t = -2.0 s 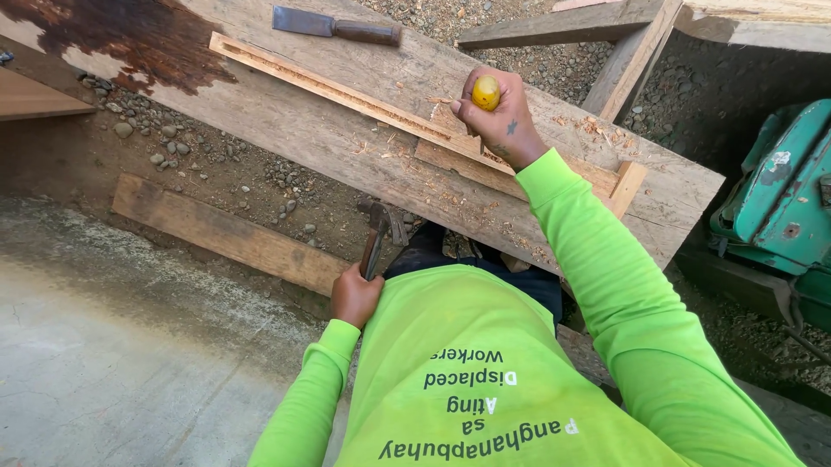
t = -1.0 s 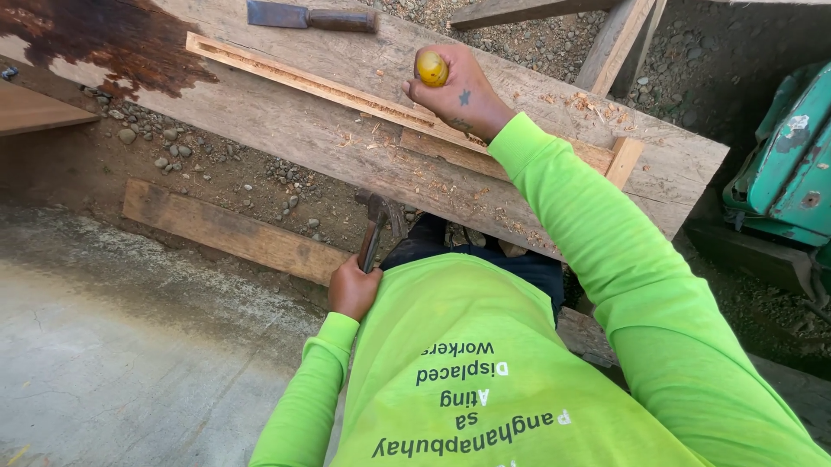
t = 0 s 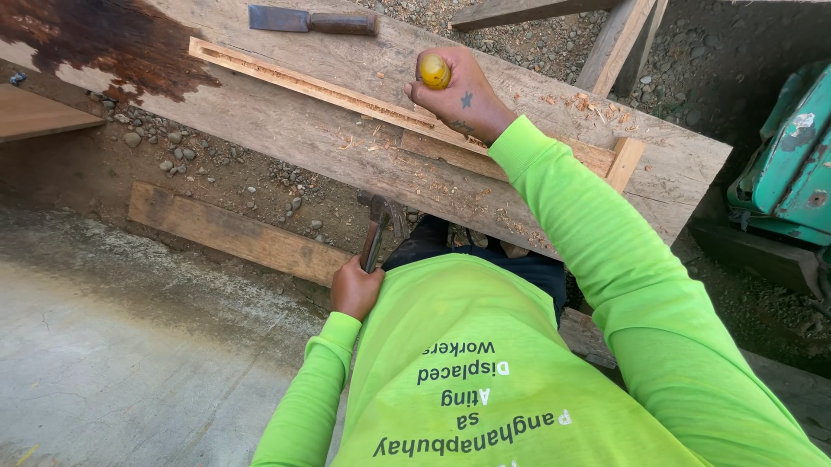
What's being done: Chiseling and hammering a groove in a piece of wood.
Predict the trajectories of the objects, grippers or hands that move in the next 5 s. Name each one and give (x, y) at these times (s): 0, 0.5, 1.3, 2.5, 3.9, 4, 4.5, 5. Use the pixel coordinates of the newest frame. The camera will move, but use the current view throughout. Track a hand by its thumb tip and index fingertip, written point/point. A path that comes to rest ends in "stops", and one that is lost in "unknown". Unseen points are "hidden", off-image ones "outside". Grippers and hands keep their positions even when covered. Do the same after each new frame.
yellow-handled chisel: (435, 74) (435, 74) (430, 77) (432, 78) (453, 75) (448, 58) (421, 76) (435, 116)
claw hammer: (375, 230) (376, 228) (377, 226) (378, 225) (375, 194) (377, 197) (383, 214) (377, 151)
left hand: (380, 268)/(372, 265) (380, 268)/(373, 265) (380, 267)/(374, 265) (381, 265)/(374, 264) (379, 239)/(372, 240) (381, 242)/(372, 243) (386, 256)/(377, 253) (387, 203)/(376, 208)
right hand: (405, 90)/(427, 95) (406, 89)/(428, 94) (403, 94)/(431, 97) (404, 93)/(431, 97) (423, 84)/(440, 94) (418, 67)/(438, 80) (401, 92)/(418, 97) (416, 135)/(435, 130)

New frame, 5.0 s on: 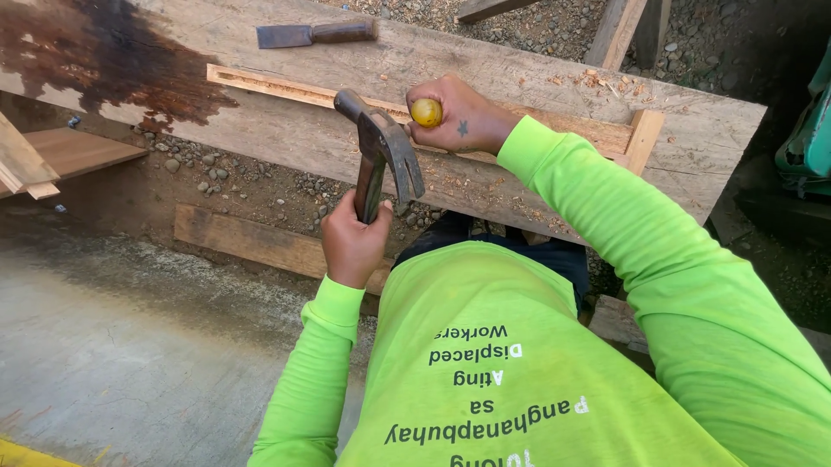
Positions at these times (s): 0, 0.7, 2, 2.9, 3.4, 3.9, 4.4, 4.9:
yellow-handled chisel: (426, 113) (429, 117) hidden (472, 62) (455, 80) (453, 80) (452, 82) (439, 107)
claw hammer: (374, 153) (376, 134) (391, 131) (359, 251) (387, 241) (386, 244) (387, 244) (376, 155)
left hand: (387, 202)/(378, 208) (385, 188)/(377, 188) (389, 189)/(380, 187) (375, 286)/(371, 293) (394, 280)/(388, 276) (392, 283)/(388, 282) (394, 283)/(389, 281) (385, 206)/(377, 202)
right hand: (410, 134)/(428, 127) (407, 143)/(422, 132) (410, 140)/(419, 135) (439, 96)/(460, 99) (424, 93)/(445, 99) (422, 94)/(445, 99) (422, 96)/(443, 101) (414, 123)/(434, 120)

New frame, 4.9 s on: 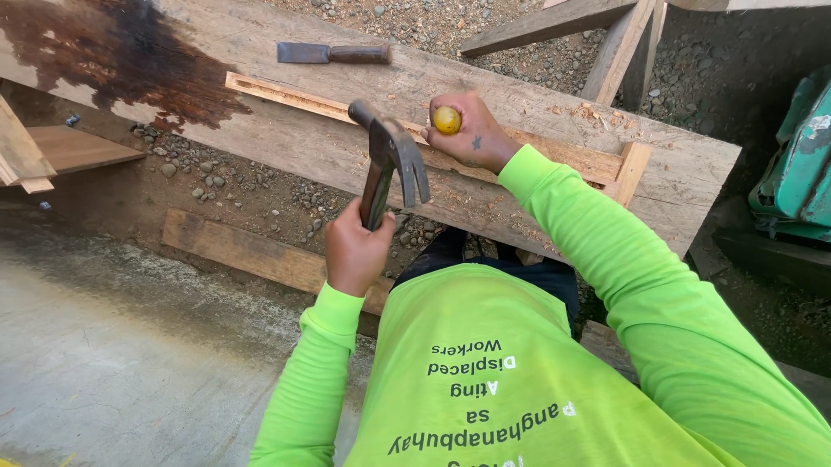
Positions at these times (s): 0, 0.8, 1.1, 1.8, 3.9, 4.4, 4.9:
yellow-handled chisel: (447, 121) (458, 117) (462, 116) (371, 86) (490, 205) (486, 178) (482, 186)
claw hammer: (384, 162) (436, 139) (404, 114) (354, 199) hidden hidden (275, 193)
left hand: (390, 212)/(382, 208) (414, 198)/(402, 194) (403, 179)/(393, 179) (373, 244)/(367, 248) unknown
right hand: (422, 134)/(441, 133) (432, 139)/(438, 130) (431, 138)/(437, 128) (366, 108)/(378, 113) (484, 213)/(523, 156) (478, 188)/(535, 141) (476, 196)/(515, 139)

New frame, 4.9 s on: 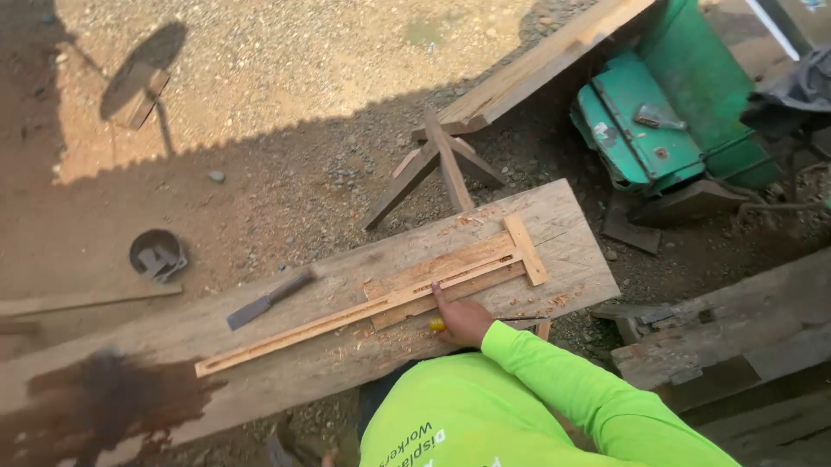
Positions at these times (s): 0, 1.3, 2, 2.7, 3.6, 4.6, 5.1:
yellow-handled chisel: (441, 324) (393, 272) (384, 278) (363, 351) (359, 348) hidden hidden
claw hammer: (288, 448) (348, 395) (342, 394) (333, 399) (333, 401) (375, 321) (377, 291)
left hand: (341, 436)/(344, 443) (364, 421)/(364, 435) (359, 420)/(361, 431) (353, 425)/(354, 434) (351, 427)/(352, 439) (374, 361)/(362, 367) (377, 345)/(365, 347)
right hand: (443, 335)/(438, 278) (376, 285)/(388, 283) (373, 295)/(385, 287) (348, 358)/(368, 344) (353, 356)/(362, 343) (373, 322)/(374, 310) (376, 281)/(388, 277)

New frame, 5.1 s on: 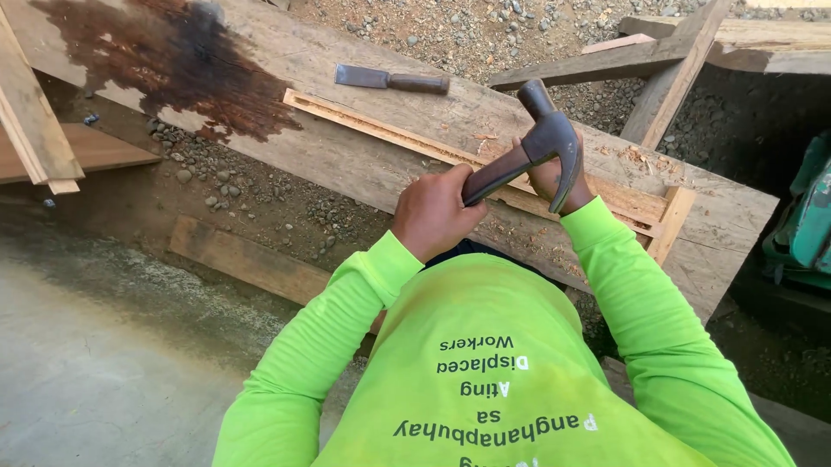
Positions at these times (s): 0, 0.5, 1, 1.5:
yellow-handled chisel: hidden (541, 155) (531, 173) (526, 174)
claw hammer: (530, 152) (529, 127) (525, 156) (506, 167)
left hand: (484, 204)/(469, 196) (492, 183)/(471, 172) (484, 210)/(472, 203) (465, 221)/(454, 214)
right hand: (512, 138)/(525, 144) (510, 150)/(515, 144) (496, 171)/(509, 164) (494, 174)/(503, 166)

